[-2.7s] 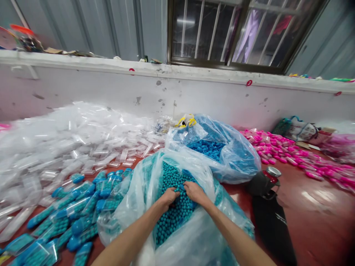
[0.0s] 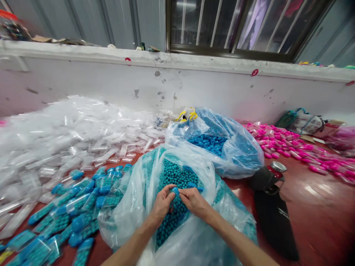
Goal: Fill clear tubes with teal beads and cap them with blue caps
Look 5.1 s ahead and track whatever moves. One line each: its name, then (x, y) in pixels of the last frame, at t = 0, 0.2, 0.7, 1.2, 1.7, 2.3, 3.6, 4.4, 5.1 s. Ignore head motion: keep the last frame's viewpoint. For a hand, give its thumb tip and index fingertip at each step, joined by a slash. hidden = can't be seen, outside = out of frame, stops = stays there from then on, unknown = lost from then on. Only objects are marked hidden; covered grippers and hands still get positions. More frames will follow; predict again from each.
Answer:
blue tube cap: hidden hidden hidden hidden hidden hidden hidden (188, 182) (177, 195)
left hand: (177, 191)/(176, 187) (174, 190)/(173, 186) (175, 188)/(173, 178) (177, 190)/(175, 185) (174, 190)/(172, 185) (152, 192)/(154, 192) (170, 215)/(170, 213) (180, 196)/(178, 196) (177, 199)/(174, 199)
right hand: (181, 194)/(181, 204) (180, 196)/(175, 194) (173, 198)/(174, 180) (168, 208)/(172, 187) (163, 216)/(169, 184) (153, 200)/(145, 192) (192, 186)/(191, 184) (186, 186)/(183, 183) (182, 198)/(176, 197)

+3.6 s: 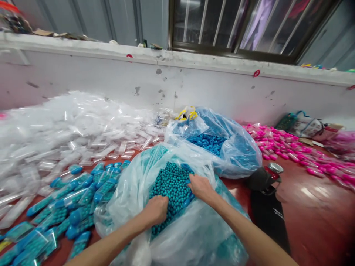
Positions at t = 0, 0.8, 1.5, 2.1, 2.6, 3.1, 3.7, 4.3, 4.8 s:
blue tube cap: hidden (185, 180) (174, 192) (171, 188) (168, 191) (173, 186) (168, 188) stops
left hand: (166, 212)/(167, 209) (177, 193)/(175, 193) (174, 195)/(171, 196) (173, 193)/(172, 185) (172, 192)/(170, 187) (174, 191)/(171, 183) (173, 188)/(172, 184) (172, 188)/(172, 184) (169, 190)/(169, 181)
right hand: (190, 183)/(188, 181) (183, 184)/(180, 180) (178, 195)/(173, 194) (175, 189)/(174, 195) (173, 194)/(172, 201) (175, 186)/(172, 178) (165, 208)/(167, 183) (165, 206)/(166, 183) (165, 213)/(170, 178)

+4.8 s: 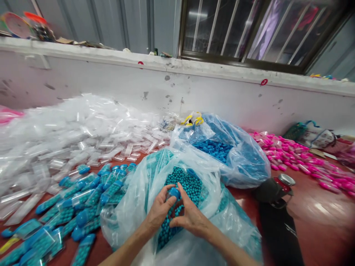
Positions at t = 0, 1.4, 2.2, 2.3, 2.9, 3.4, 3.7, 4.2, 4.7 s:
clear plastic tube with teal beads: (172, 205) (168, 208) (114, 171) (109, 167) stops
blue tube cap: (174, 193) (165, 194) (109, 167) (103, 164) stops
clear plastic tube with teal beads: hidden hidden hidden hidden hidden (176, 201) (173, 195) (182, 196) (178, 203)
blue tube cap: hidden hidden hidden hidden hidden (180, 210) (184, 205) (191, 198) (186, 190)
left hand: (175, 196)/(175, 187) (171, 197)/(169, 192) (160, 187)/(159, 181) (170, 186)/(169, 183) (180, 208)/(177, 204) (183, 193)/(180, 193) (176, 190)/(175, 188) (188, 193)/(185, 195) (181, 195)/(180, 194)
right hand: (171, 220)/(176, 184) (165, 220)/(165, 189) (184, 171)/(182, 169) (181, 176)/(178, 173) (193, 208)/(191, 202) (194, 199)/(192, 200) (179, 217)/(176, 216) (196, 199)/(193, 196) (186, 195)/(184, 193)

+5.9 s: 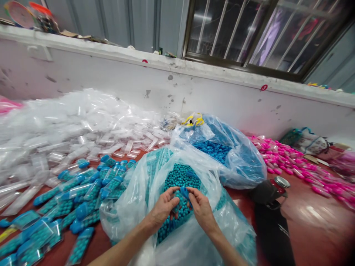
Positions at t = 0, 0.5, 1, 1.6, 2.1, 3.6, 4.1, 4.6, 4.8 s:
clear plastic tube with teal beads: (177, 202) (177, 203) (176, 206) (172, 208) (174, 208) (181, 222) (177, 229) hidden hidden
blue tube cap: (184, 191) (183, 192) (179, 195) (175, 197) (178, 196) (182, 208) (177, 213) hidden hidden
right hand: (189, 192)/(183, 189) (187, 196)/(181, 190) (183, 195)/(182, 207) (183, 203)/(177, 203) (176, 201)/(174, 188) (174, 238)/(182, 197) (168, 240)/(175, 204) (194, 217)/(189, 215) (175, 228)/(171, 224)

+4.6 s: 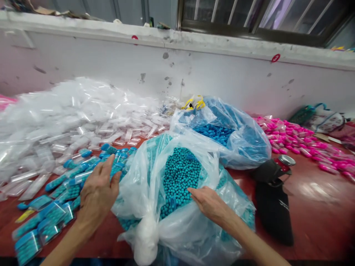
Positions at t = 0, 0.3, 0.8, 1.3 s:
left hand: (123, 172)/(120, 157) (184, 254)/(191, 250) outside/(206, 263) (193, 250)/(205, 241)
right hand: (193, 195)/(188, 194) (176, 206)/(172, 202) (196, 172)/(194, 173) (192, 215)/(200, 216)

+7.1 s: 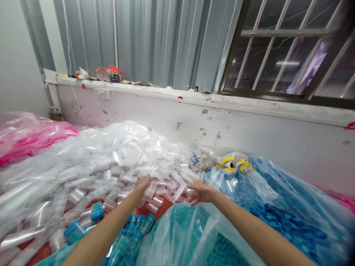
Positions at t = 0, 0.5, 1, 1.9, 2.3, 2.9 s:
bunch of empty clear tubes: (169, 189) (177, 185) (192, 187) outside outside outside
left hand: (151, 174)/(149, 177) (173, 173)/(168, 174) (191, 168)/(188, 166) (210, 247)/(208, 243) outside/(198, 244) outside

